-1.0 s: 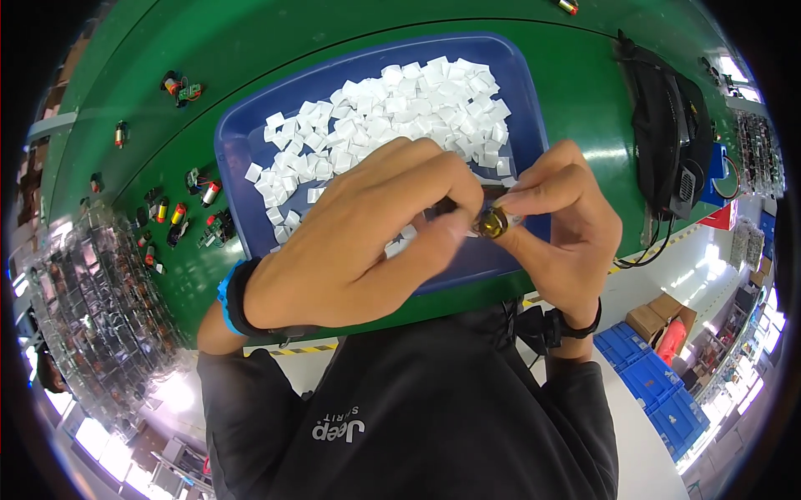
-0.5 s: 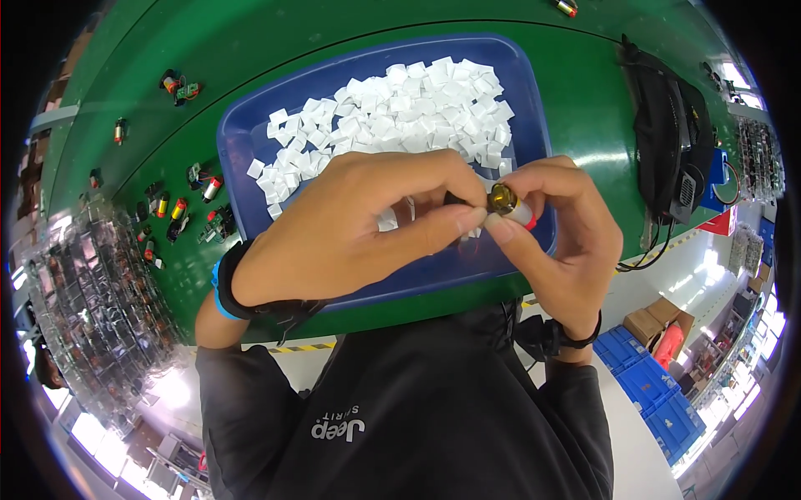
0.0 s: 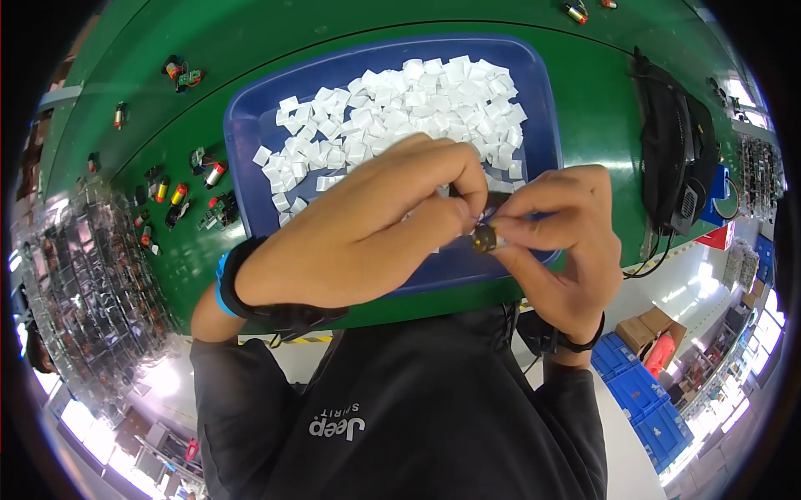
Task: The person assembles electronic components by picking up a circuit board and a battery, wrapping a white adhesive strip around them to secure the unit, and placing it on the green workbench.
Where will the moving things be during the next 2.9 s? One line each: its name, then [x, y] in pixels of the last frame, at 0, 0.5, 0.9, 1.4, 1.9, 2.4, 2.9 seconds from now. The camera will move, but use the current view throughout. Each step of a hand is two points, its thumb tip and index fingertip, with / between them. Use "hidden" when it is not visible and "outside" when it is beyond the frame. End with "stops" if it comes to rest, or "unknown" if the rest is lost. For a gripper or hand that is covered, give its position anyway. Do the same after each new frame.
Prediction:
yellow and red battery with circuit board: [488, 230] [467, 236] [480, 205] [495, 181] [497, 186] [497, 194] [504, 180]
left hand: [458, 209]/[462, 215] [460, 180]/[458, 195] [454, 223]/[475, 193] [462, 211]/[474, 163] [473, 216]/[486, 152] [480, 224]/[498, 162] [473, 206]/[510, 146]
right hand: [492, 238]/[511, 222] [479, 249]/[495, 243] [499, 233]/[516, 218] [503, 216]/[532, 192] [496, 216]/[525, 188] [511, 205]/[502, 180] [524, 189]/[524, 165]

